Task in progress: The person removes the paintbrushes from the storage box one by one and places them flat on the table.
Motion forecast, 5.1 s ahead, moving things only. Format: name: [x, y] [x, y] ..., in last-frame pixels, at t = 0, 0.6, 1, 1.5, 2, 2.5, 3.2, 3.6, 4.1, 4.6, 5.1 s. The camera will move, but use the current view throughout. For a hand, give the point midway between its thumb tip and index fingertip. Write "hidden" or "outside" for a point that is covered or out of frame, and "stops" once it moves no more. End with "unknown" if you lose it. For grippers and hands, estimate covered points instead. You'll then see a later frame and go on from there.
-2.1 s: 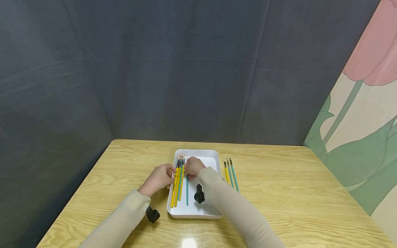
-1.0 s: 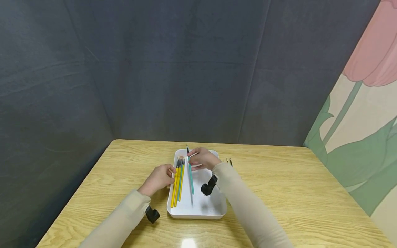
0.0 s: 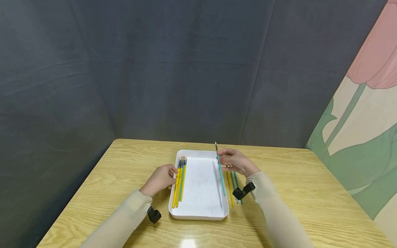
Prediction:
long teal paintbrush: [220, 169] [238, 180] [242, 184] [244, 184] [243, 182] [243, 183] [242, 185] [242, 185] [242, 185] [243, 182] [243, 182]
right hand: [223, 157] [240, 165] [243, 168] [244, 170] [242, 171] [241, 172] [241, 172] [241, 172] [241, 171] [243, 168] [228, 160]

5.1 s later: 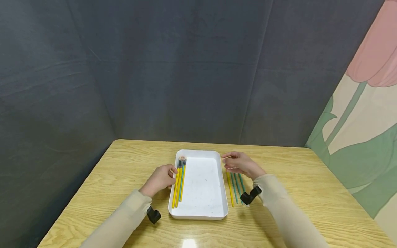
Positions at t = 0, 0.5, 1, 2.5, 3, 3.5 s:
right hand: [228, 159] [201, 162] [189, 169] [189, 174] [190, 174] [191, 170]

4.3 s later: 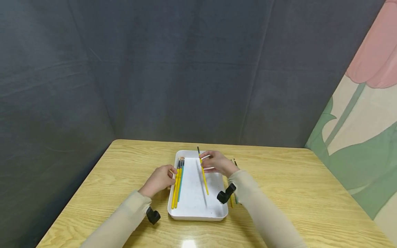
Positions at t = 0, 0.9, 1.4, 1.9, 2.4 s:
thin yellow paintbrush: hidden [238, 173] [247, 181] stops

